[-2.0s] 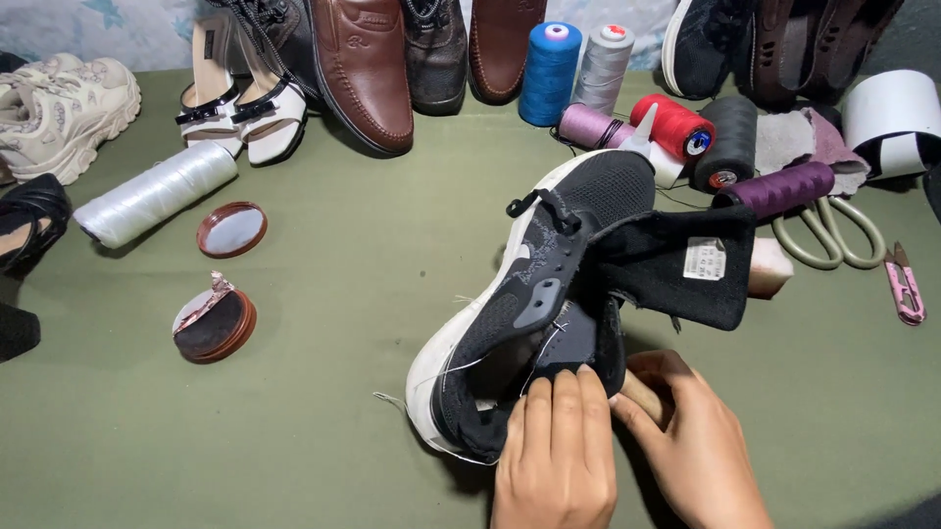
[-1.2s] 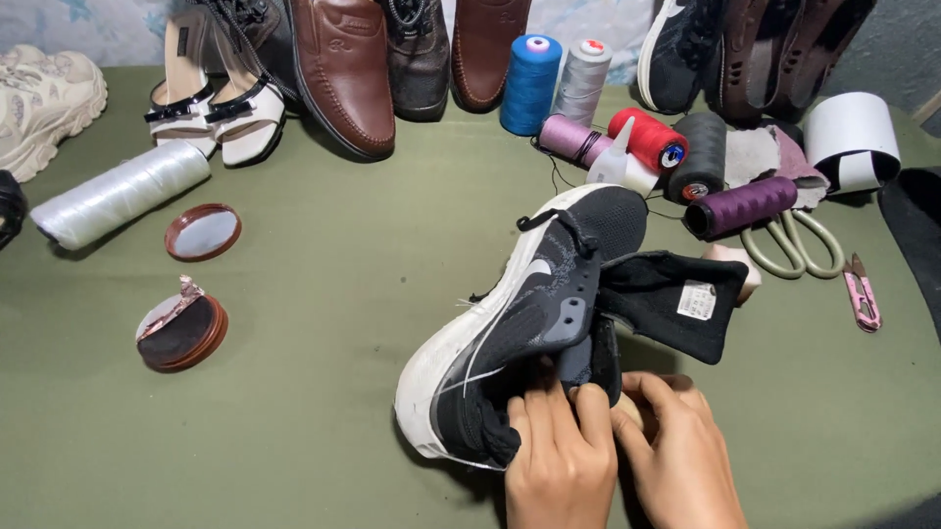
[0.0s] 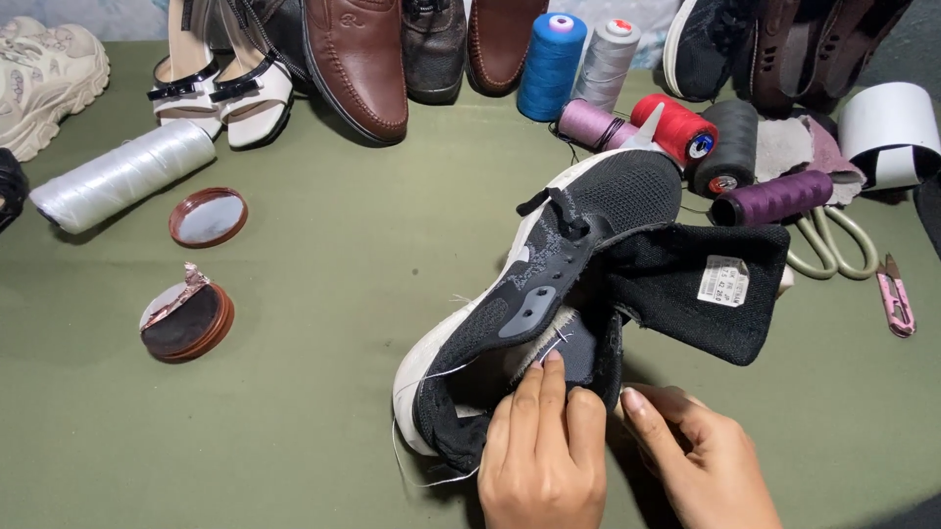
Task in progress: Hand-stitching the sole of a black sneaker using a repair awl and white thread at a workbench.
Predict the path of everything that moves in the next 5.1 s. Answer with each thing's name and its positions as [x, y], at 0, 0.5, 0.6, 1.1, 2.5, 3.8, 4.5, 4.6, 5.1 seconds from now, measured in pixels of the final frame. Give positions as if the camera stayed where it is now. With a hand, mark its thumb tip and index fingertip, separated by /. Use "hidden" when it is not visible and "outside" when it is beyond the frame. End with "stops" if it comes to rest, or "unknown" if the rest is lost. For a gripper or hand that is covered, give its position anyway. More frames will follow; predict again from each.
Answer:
black sneaker with white sole: [544, 309] [530, 277] [522, 278] [527, 291] [523, 292] [518, 279] [518, 272] [519, 273] [510, 260]
awl with wooden handle: [622, 410] [590, 387] [579, 376] [572, 384] [569, 394] [537, 349] [545, 356] [540, 354] [573, 379]
strand of white thread: [412, 386] [412, 425] [403, 400] [401, 414] [366, 432] [448, 248] [438, 241] [582, 363] [542, 330]
left hand: [577, 385]/[575, 407] [542, 342]/[549, 377] [525, 327]/[532, 374] [533, 342]/[536, 383] [497, 335]/[502, 391] [451, 332]/[477, 308] [459, 319]/[477, 287] [458, 321]/[477, 290] [483, 311]/[475, 262]
right hand: [631, 404]/[616, 412] [599, 391]/[586, 387] [585, 379]/[569, 381] [583, 380]/[563, 390] [580, 398]/[568, 382] [555, 376]/[537, 338] [564, 373]/[543, 344] [556, 380]/[545, 346] [594, 397]/[567, 365]

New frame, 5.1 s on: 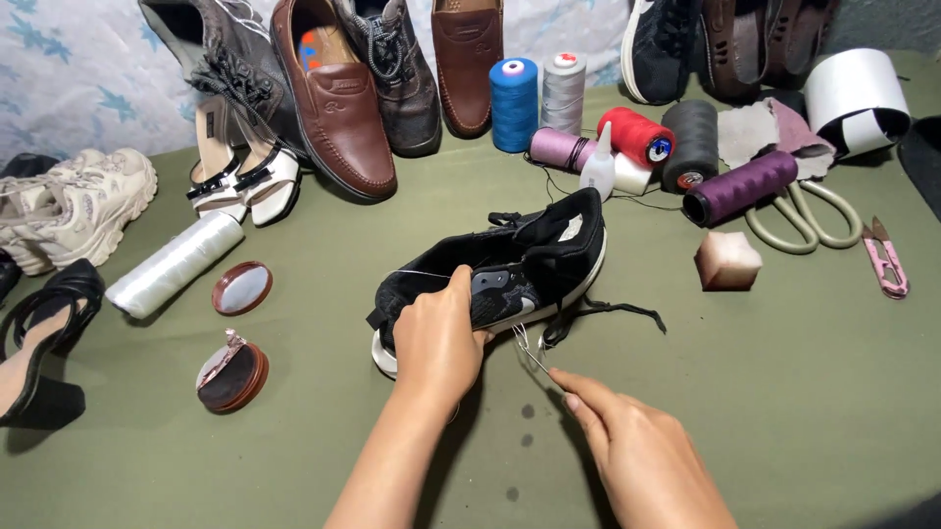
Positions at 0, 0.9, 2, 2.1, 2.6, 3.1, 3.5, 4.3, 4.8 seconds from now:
black sneaker with white sole: [494, 287] [497, 323] [493, 321] [494, 321] [491, 320] stops
awl with wooden handle: [559, 388] [606, 410] [594, 409] [597, 408] [601, 412] [611, 404] [601, 412] [600, 408] [614, 415]
strand of white thread: [526, 347] [545, 354] [547, 352] [544, 350] [532, 357] [531, 352] [525, 353] [523, 350] [531, 348]
left hand: [477, 336]/[462, 294] [500, 360]/[463, 319] [497, 361]/[458, 322] [497, 360]/[461, 319] [492, 357]/[463, 306] [492, 357]/[466, 304] [493, 357]/[464, 306] [493, 359]/[466, 309] [485, 351]/[466, 298]
right hand: [576, 402]/[555, 376] [602, 425]/[587, 390] [566, 430]/[555, 400] [572, 424]/[561, 395] [594, 420]/[578, 394] [600, 412]/[588, 384] [592, 418]/[577, 394] [592, 412]/[580, 387] [612, 428]/[601, 396]

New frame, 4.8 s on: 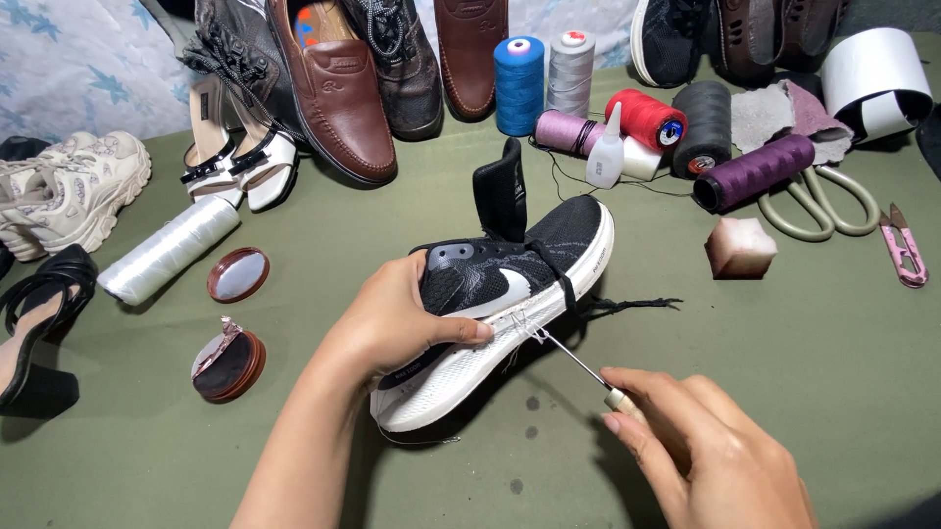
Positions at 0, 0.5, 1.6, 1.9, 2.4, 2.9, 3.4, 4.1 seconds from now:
awl with wooden handle: [620, 403] [614, 397] [670, 386] [615, 396] [614, 389] [711, 339] [628, 369] [581, 432]
strand of white thread: [535, 334] [530, 336] [533, 329] [532, 333] [536, 332] [535, 319] [535, 319] [522, 313]
right hand: [619, 416]/[608, 384] [613, 408]/[607, 369] [668, 390]/[656, 359] [619, 403]/[610, 374] [620, 398]/[603, 373] [691, 344]/[702, 315] [643, 369]/[646, 329] [538, 309]/[539, 306]

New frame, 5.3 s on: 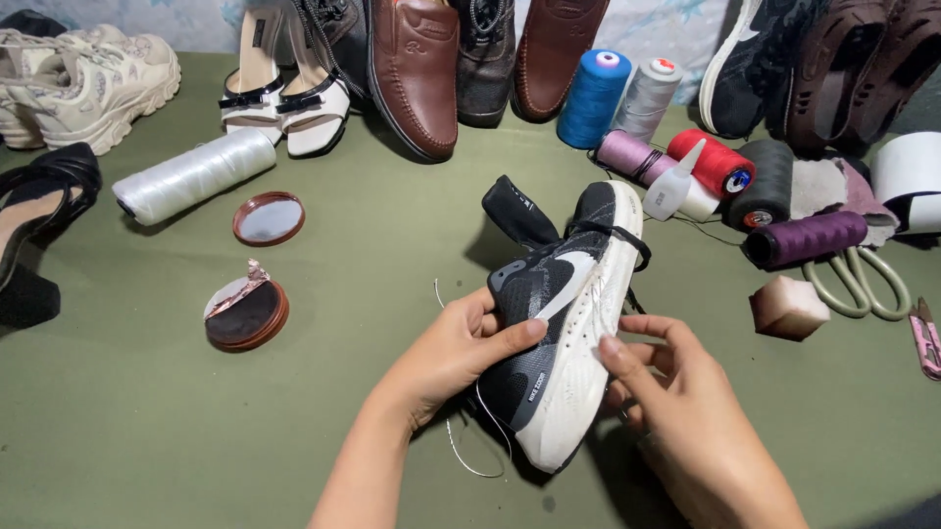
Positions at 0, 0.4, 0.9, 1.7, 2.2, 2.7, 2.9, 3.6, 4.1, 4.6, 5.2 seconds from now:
black sneaker with white sole: [565, 323] [571, 323] [564, 319] [568, 317] [568, 322] [567, 322] [565, 317] [578, 311] [574, 311] [564, 321] [552, 305]
awl with wooden handle: [657, 462] [657, 462] [657, 462] [657, 462] [657, 462] [657, 462] [657, 462] [657, 462] [657, 462] [657, 462] [631, 454]
strand of white thread: [603, 331] [623, 350] [467, 470] [467, 470] [467, 470] [467, 470] [481, 398] [418, 404] [472, 317] [651, 365] [599, 402]
left hand: [541, 324]/[544, 311] [558, 341]/[507, 360] [557, 343]/[510, 361] [560, 342]/[506, 359] [559, 342]/[507, 361] [542, 346]/[522, 362] [509, 355]/[500, 336] [379, 424]/[383, 400] [493, 326]/[452, 302] [559, 322]/[560, 305] [547, 330]/[529, 318]
right hand: [613, 337]/[619, 329] [629, 364]/[637, 401] [563, 437]/[577, 443] [532, 455]/[557, 468] [545, 446]/[581, 470] [503, 442]/[540, 468] [498, 443]/[532, 470] [490, 444]/[533, 473] [486, 448]/[532, 474] [670, 401]/[673, 425] [612, 461]/[630, 424]

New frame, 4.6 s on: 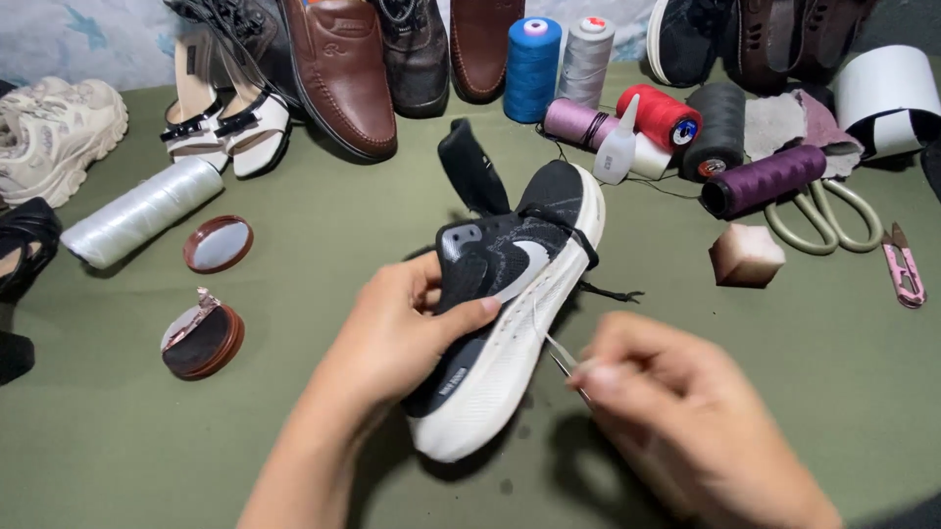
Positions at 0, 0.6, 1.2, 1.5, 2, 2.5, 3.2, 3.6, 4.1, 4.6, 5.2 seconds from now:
black sneaker with white sole: [500, 306] [482, 292] [510, 308] [517, 317] [522, 324] [513, 315] [517, 317] [521, 321] [521, 321] [520, 321] [528, 324]
awl with wooden handle: [600, 414] [608, 426] [674, 408] [655, 426] [781, 430] [639, 410] [656, 420] [648, 418] [653, 417] [636, 414] [600, 416]
strand of white thread: [553, 342] [545, 384] stops
left hand: [492, 308]/[497, 290] [474, 318]/[464, 308] [479, 317]/[484, 313] [501, 318]/[496, 295] [519, 325]/[515, 291] [506, 351]/[510, 285] [512, 352]/[518, 284] [514, 356]/[520, 292] [514, 356]/[515, 292] [515, 356]/[517, 298] [519, 362]/[523, 300]
right hand: [592, 373]/[602, 397] [577, 436]/[594, 397] [662, 420]/[650, 357] [636, 438]/[634, 402] [757, 431]/[759, 405] [629, 418]/[620, 387] [642, 423]/[636, 395] [644, 423]/[632, 389] [643, 427]/[637, 389] [632, 423]/[614, 389] [613, 404]/[609, 405]

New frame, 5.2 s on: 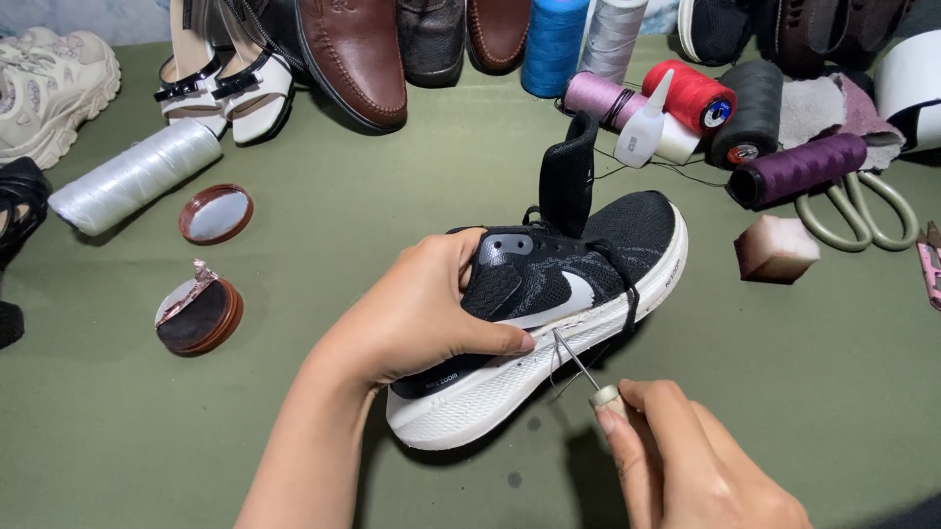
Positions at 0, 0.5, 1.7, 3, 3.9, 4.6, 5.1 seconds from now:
black sneaker with white sole: [538, 310] [537, 307] [536, 316] [535, 319] [532, 353] stops
awl with wooden handle: [613, 411] [598, 401] [618, 416] [603, 437] hidden hidden hidden
left hand: [527, 351]/[534, 284] [525, 346]/[525, 281] [530, 367]/[530, 340] [485, 414]/[466, 371] [578, 445]/[564, 416] [579, 425]/[546, 389] [552, 428]/[541, 394]
right hand: [627, 399]/[621, 400] [607, 401]/[609, 409] [600, 416]/[601, 361] [576, 436]/[603, 341] [612, 456]/[561, 424] [621, 449]/[601, 423] [606, 469]/[598, 414]

